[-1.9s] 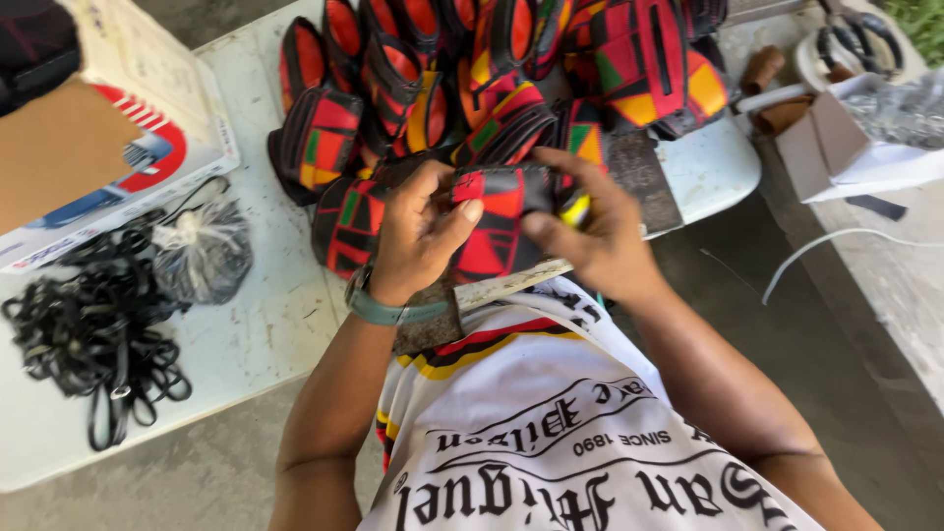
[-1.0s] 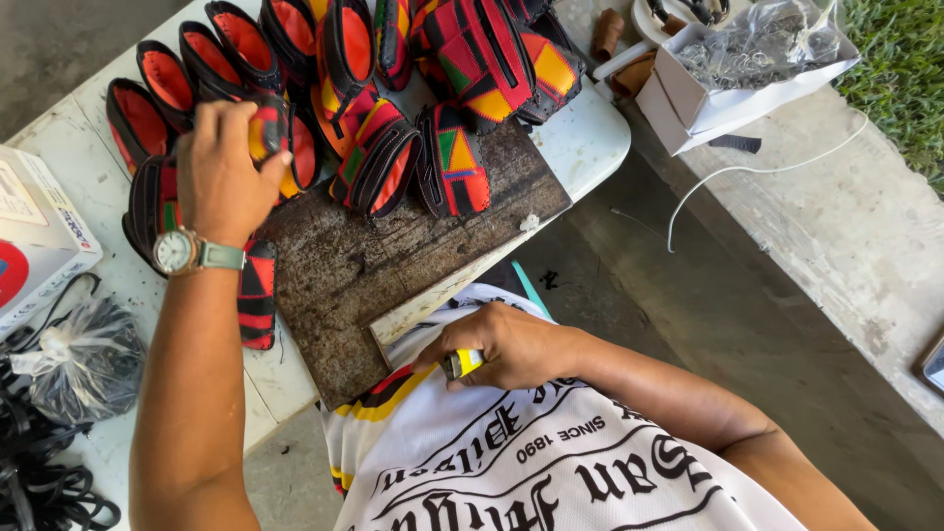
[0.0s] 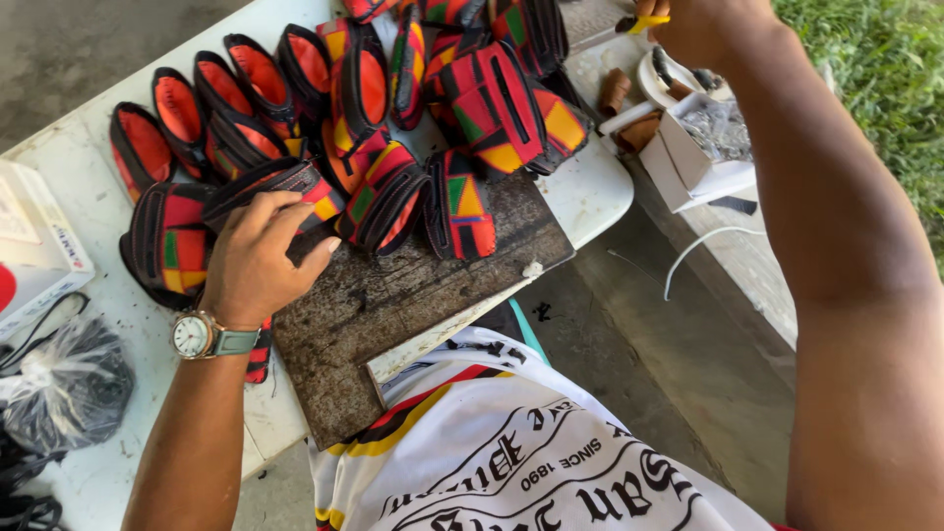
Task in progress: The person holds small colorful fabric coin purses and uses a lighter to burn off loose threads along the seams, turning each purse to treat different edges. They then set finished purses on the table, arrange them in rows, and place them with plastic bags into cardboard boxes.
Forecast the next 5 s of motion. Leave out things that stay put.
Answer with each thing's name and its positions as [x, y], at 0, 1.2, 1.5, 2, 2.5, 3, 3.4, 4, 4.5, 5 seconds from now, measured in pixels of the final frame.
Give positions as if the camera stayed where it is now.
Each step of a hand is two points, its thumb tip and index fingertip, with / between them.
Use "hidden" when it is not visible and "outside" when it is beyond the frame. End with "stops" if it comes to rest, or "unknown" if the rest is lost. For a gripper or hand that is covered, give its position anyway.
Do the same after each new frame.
yellow lighter: [642, 22] [615, 50] [609, 56] stops
colorful coin purse: [280, 195] [274, 223] stops
knotted plastic bag of dark parts: [62, 386] [62, 386] [62, 386] [62, 386] [62, 386] [76, 352] [130, 338] [341, 317] [341, 333] [330, 326]
black wrist strap: [52, 316] [52, 316] [52, 316] [52, 316] [52, 316] [116, 286] [162, 265] [263, 218] [252, 261] [127, 340]
left hand: [332, 244]/[310, 207] [352, 317]/[323, 275] [371, 443]/[322, 367] [387, 425]/[348, 363] [401, 420]/[358, 363] [128, 348]/[25, 354] [111, 338]/[88, 330] [335, 313]/[326, 284] [343, 337]/[311, 322] [191, 391]/[113, 383]
right hand: [653, 38]/[650, 17] [651, 105]/[659, 73] [569, 283]/[575, 223] [571, 260]/[573, 221] [607, 244]/[607, 216] [606, 233]/[602, 199] [600, 209]/[591, 176] [401, 323]/[380, 245] [372, 336]/[351, 263] [379, 336]/[370, 287]

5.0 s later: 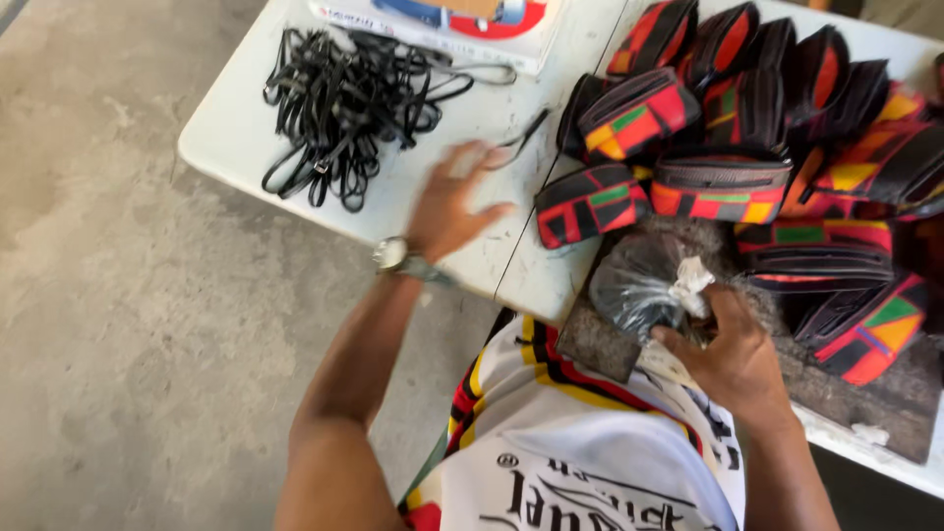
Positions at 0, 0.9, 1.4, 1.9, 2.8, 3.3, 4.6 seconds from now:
colorful coin purse: [720, 186] [720, 186] [726, 181] [694, 194] [548, 186] [577, 187] [580, 198]
colorful coin purse: [639, 114] [639, 114] [636, 94] [511, 128] stops
red and black coin purse: [590, 205] [590, 205] [590, 205] [590, 205] [502, 201] [529, 163] [516, 178]
knotted plastic bag of dark parts: [649, 288] [665, 308] stops
black wrist strap: [516, 140] [487, 128] [487, 128] [503, 103] hidden hidden hidden
left hand: [500, 209]/[493, 157] [378, 158]/[334, 104] [605, 113]/[586, 98] [502, 114]/[497, 131] [518, 229]/[522, 157] [515, 185]/[509, 150] [643, 64]/[627, 56]
right hand: [659, 333]/[699, 297] [746, 326]/[787, 267] [749, 207]/[785, 166] [731, 210]/[738, 174] [572, 202]/[578, 158] [601, 201]/[599, 142] unknown

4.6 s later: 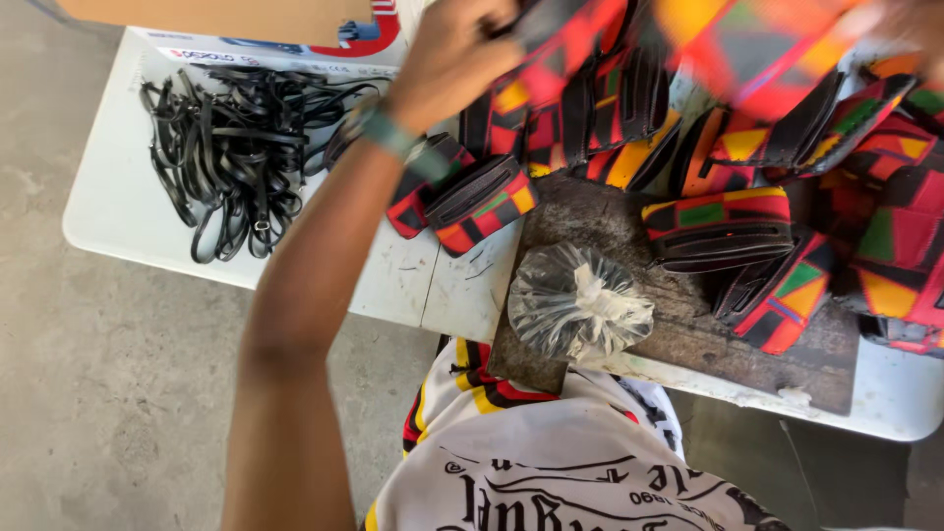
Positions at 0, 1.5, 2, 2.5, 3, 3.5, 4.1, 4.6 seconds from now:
colorful coin purse: hidden [938, 70] outside [550, 201] [487, 202] stops
colorful coin purse: hidden [790, 61] [699, 50] [608, 39] [483, 24] [512, 20] stops
colorful coin purse: [774, 125] [774, 125] [634, 125] [522, 124] [401, 124] [409, 138] stops
colorful coin purse: [568, 37] [437, 97] stops
pink-red coin purse: hidden [833, 134] [833, 134] [833, 134] [833, 134] [733, 60] [603, 205] [603, 205]
left hand: [511, 55]/[494, 48] [806, 112]/[801, 43] unknown

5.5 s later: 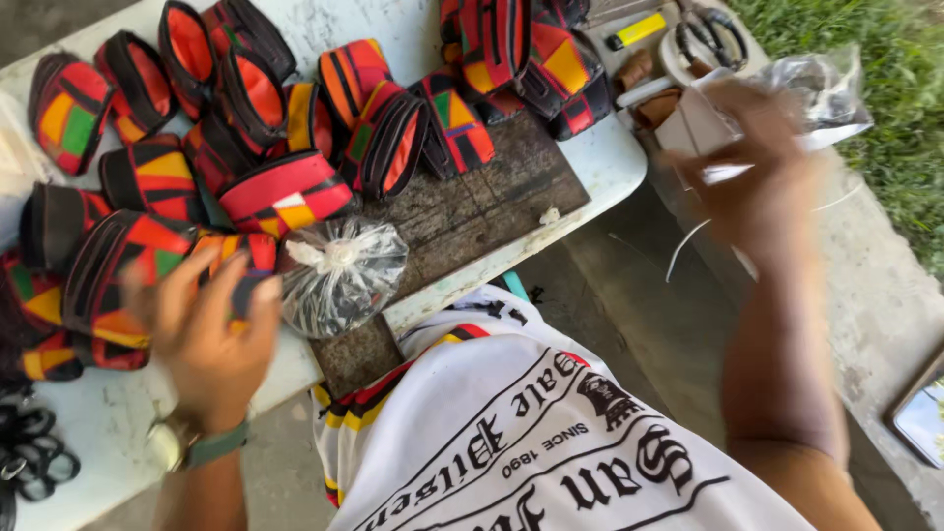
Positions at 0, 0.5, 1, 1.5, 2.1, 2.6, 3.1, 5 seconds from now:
white box of metal parts: [774, 111] [758, 122] [721, 120] [755, 117] [756, 122] [767, 103] [762, 89] [739, 129]
left hand: [273, 285]/[245, 265] [628, 164]/[640, 142] [490, 237]/[487, 230] [639, 168]/[629, 127] [708, 123]/[687, 152] [704, 110]/[699, 77] [701, 110]/[695, 59] [703, 142]/[662, 144]
right hand: [670, 169]/[713, 105] [715, 167]/[737, 141] [704, 161]/[732, 148] [710, 161]/[737, 148] [833, 98]/[821, 131] [858, 68]/[839, 102] [839, 72]/[824, 93] [926, 104]/[909, 117]

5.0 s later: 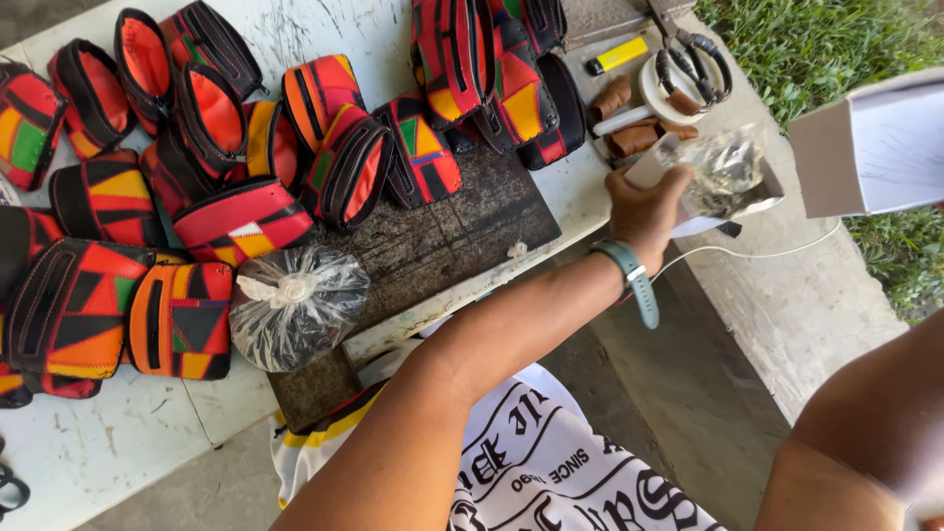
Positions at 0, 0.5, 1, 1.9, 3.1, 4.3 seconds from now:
colorful coin purse: [453, 59] [453, 59] [453, 59] [410, 60] [296, 141] [365, 155]
white cardboard box lid: [873, 148] hidden hidden [583, 138] [566, 127] [566, 127]
white box of metal parts: [711, 177] [710, 175] [680, 187] stops
small clear bag of metal rings: hidden hidden hidden hidden [571, 77] [567, 117]
left hand: [685, 171]/[646, 167] [728, 167]/[657, 151] [626, 133]/[632, 116] [466, 104]/[465, 109] [361, 227]/[360, 233] [521, 150]/[532, 147]

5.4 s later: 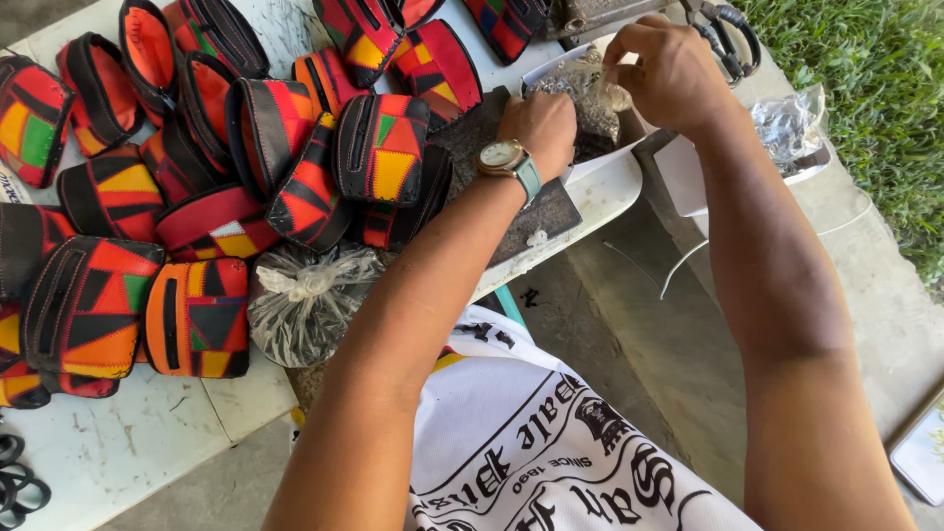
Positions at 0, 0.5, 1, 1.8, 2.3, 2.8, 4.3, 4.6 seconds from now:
knotted plastic bag of dark parts: [310, 304] [310, 304] [310, 304] [310, 304] [310, 304] [286, 317] [315, 313] [548, 165]
small clear bag of metal rings: [583, 91] [643, 34] [650, 54] [615, 72] [615, 72] [615, 72] [615, 72] hidden
left hand: [562, 131]/[559, 131] [559, 139]/[553, 146] [563, 138]/[548, 115] [94, 300]/[54, 286] [212, 386]/[166, 374] [286, 335]/[240, 317] [230, 274]/[218, 258] [437, 76]/[426, 35]
right hand: [611, 67]/[615, 65] [698, 16]/[689, 15] [682, 51]/[682, 33] [474, 176]/[459, 131] [403, 247]/[364, 200] [319, 301]/[308, 247] [336, 263]/[332, 241] [588, 129]/[593, 118]

